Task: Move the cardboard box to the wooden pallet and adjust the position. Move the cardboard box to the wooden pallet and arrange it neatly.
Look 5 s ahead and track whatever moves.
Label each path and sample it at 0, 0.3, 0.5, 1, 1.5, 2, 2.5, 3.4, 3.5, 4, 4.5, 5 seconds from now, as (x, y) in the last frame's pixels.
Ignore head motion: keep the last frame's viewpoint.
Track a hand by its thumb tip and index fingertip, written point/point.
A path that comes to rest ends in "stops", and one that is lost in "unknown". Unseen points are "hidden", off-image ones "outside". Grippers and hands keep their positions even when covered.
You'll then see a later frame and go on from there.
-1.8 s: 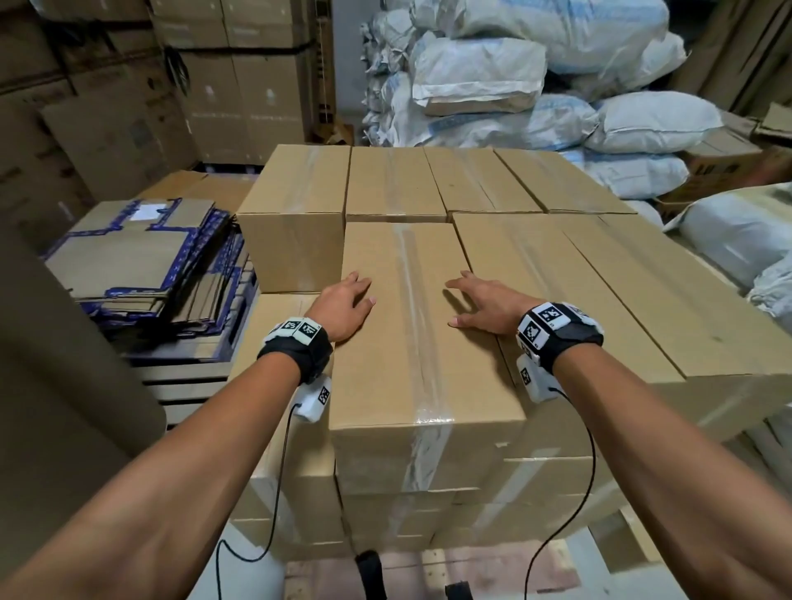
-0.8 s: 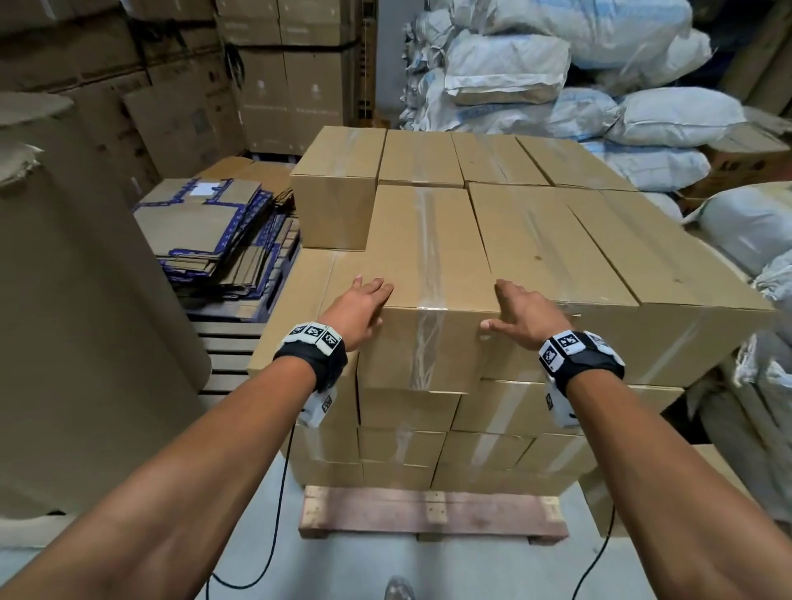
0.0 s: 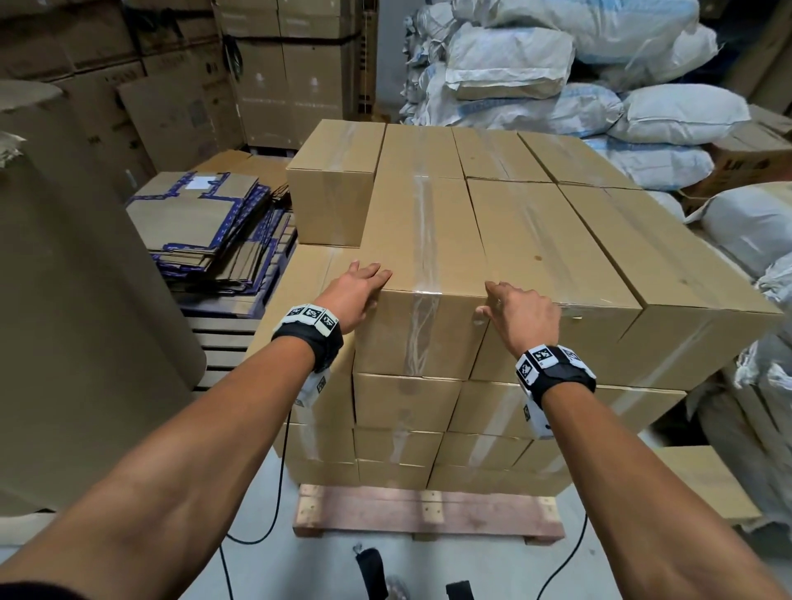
long taped cardboard box: (699, 482) (699, 482) (699, 482) (699, 482) (699, 482) (699, 482) (699, 482) (684, 486) (687, 490) (688, 518) (681, 521) (735, 525)
left hand: (364, 301)/(386, 271) (360, 306)/(385, 270) (391, 322)/(394, 286) (496, 538)/(500, 507) outside (749, 566)/(747, 555) (720, 493)/(717, 486) (632, 483)/(625, 458) (635, 488)/(627, 464) (648, 527)/(650, 505) (666, 520)/(668, 502) (719, 520)/(718, 500)
right hand: (477, 311)/(497, 304) (478, 313)/(491, 295) (491, 322)/(494, 312) (559, 562)/(560, 550) outside outside (768, 547)/(772, 543) (647, 518)/(669, 514) (650, 521)/(673, 518) (688, 562)/(708, 553) (685, 540)/(699, 532) (748, 544)/(760, 532)

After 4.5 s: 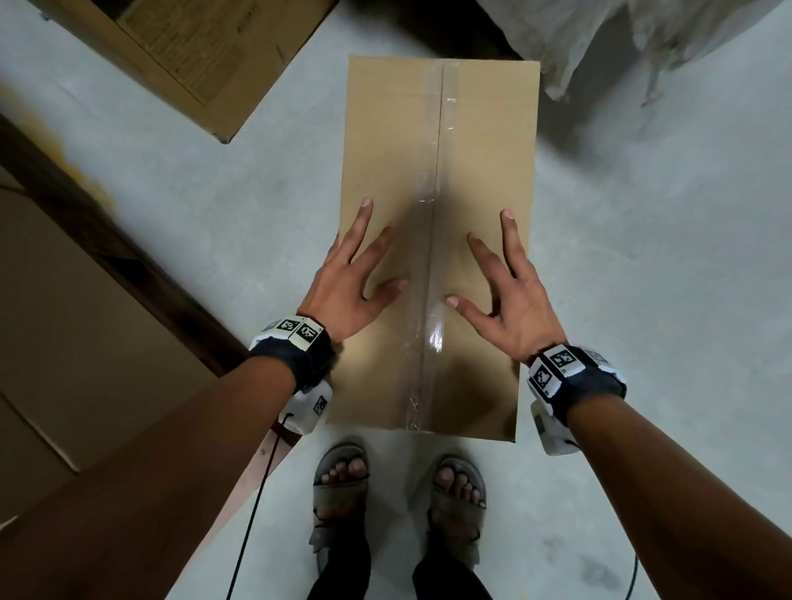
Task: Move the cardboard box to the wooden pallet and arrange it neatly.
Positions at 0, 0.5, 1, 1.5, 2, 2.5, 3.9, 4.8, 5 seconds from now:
long taped cardboard box: (433, 245) (486, 329) hidden hidden hidden hidden hidden hidden hidden
left hand: (403, 282)/(392, 227) (414, 393)/(389, 262) unknown
right hand: (450, 295)/(472, 240) (553, 420)/(583, 270) unknown

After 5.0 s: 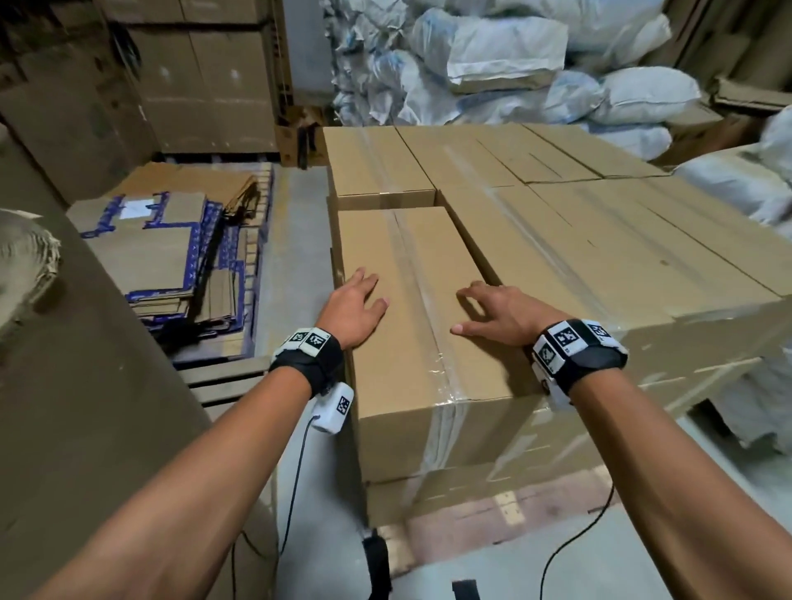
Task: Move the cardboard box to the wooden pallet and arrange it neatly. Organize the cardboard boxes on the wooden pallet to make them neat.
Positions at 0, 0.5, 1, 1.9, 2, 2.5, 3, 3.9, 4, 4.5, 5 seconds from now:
long taped cardboard box: (427, 324) (428, 331) (442, 316) (439, 309) (438, 310) (439, 311) (439, 311) hidden hidden hidden hidden
left hand: (385, 299)/(375, 275) (402, 344)/(378, 308) (411, 327)/(394, 306) (434, 363)/(402, 319) (433, 365)/(404, 320) (395, 451)/(372, 406) outside/(424, 593) (396, 544)/(392, 531) (389, 535)/(382, 524) (374, 517)/(366, 510) (367, 514)/(363, 511)
right hand: (453, 327)/(460, 291) (500, 421)/(490, 321) (509, 382)/(521, 332) (500, 368)/(516, 333) (498, 368)/(514, 330) (515, 453)/(509, 420) outside/(489, 587) (444, 522)/(446, 515) (443, 513)/(447, 508) (446, 497)/(448, 496) (447, 493)/(445, 494)

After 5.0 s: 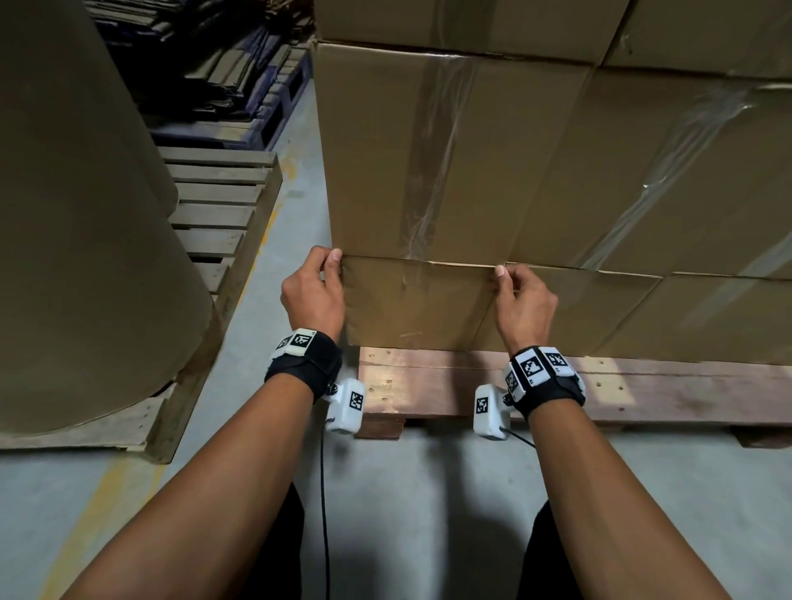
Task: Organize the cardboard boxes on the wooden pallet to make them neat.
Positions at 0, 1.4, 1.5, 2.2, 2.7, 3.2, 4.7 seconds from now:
left hand: (331, 249)/(330, 259) (436, 303)/(433, 285) (466, 312)/(464, 299) (553, 332)/(567, 280) (564, 330)/(578, 268) (563, 334)/(581, 268) (682, 356)/(699, 305)
right hand: (504, 266)/(498, 275) (514, 305)/(525, 301) (523, 313)/(540, 309) (608, 328)/(652, 284) (622, 344)/(660, 284) (624, 340)/(661, 276) (743, 330)/(758, 294)

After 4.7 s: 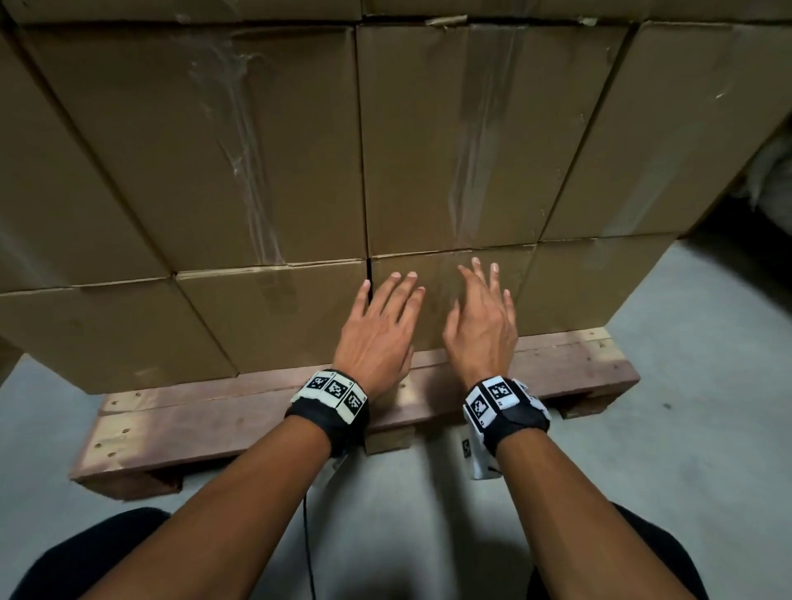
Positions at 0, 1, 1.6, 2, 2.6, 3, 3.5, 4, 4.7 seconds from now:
left hand: (409, 345)/(415, 287) (530, 290)/(560, 243) (536, 297)/(566, 243) (572, 177)/(611, 77) (592, 143)/(607, 29) (586, 142)/(603, 35) (399, 124)/(341, 9) (379, 115)/(323, 13) (85, 98)/outside
right hand: (461, 307)/(464, 266) (583, 295)/(622, 230) (585, 293)/(617, 226) (610, 162)/(683, 60) (595, 118)/(651, 8) (595, 122)/(634, 23) (462, 140)/(483, 25) (392, 123)/(416, 6) (172, 144)/(134, 17)

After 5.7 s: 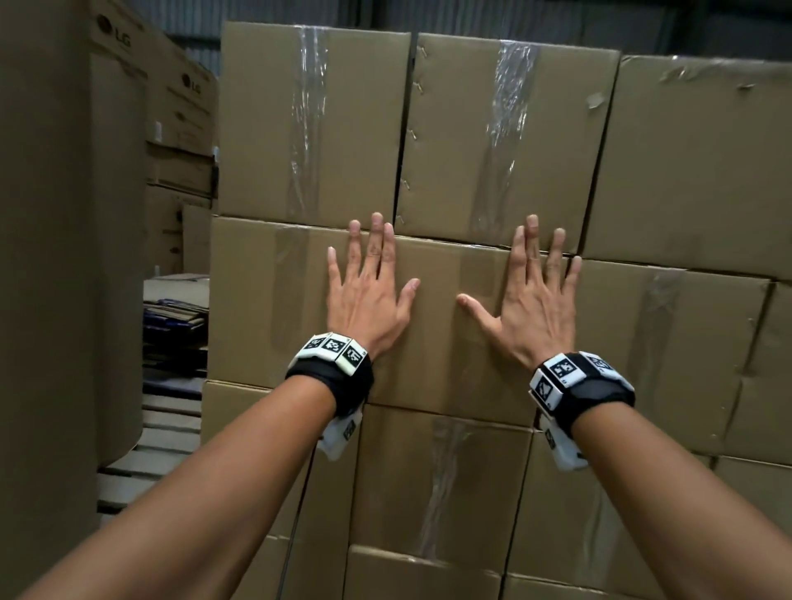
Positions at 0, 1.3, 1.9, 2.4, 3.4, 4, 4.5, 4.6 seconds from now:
left hand: (413, 282)/(383, 228) (632, 315)/(612, 258) outside outside (748, 523)/(772, 463) (758, 516)/(769, 463) outside outside
right hand: (463, 295)/(527, 232) (662, 321)/(714, 267) outside outside outside outside outside outside

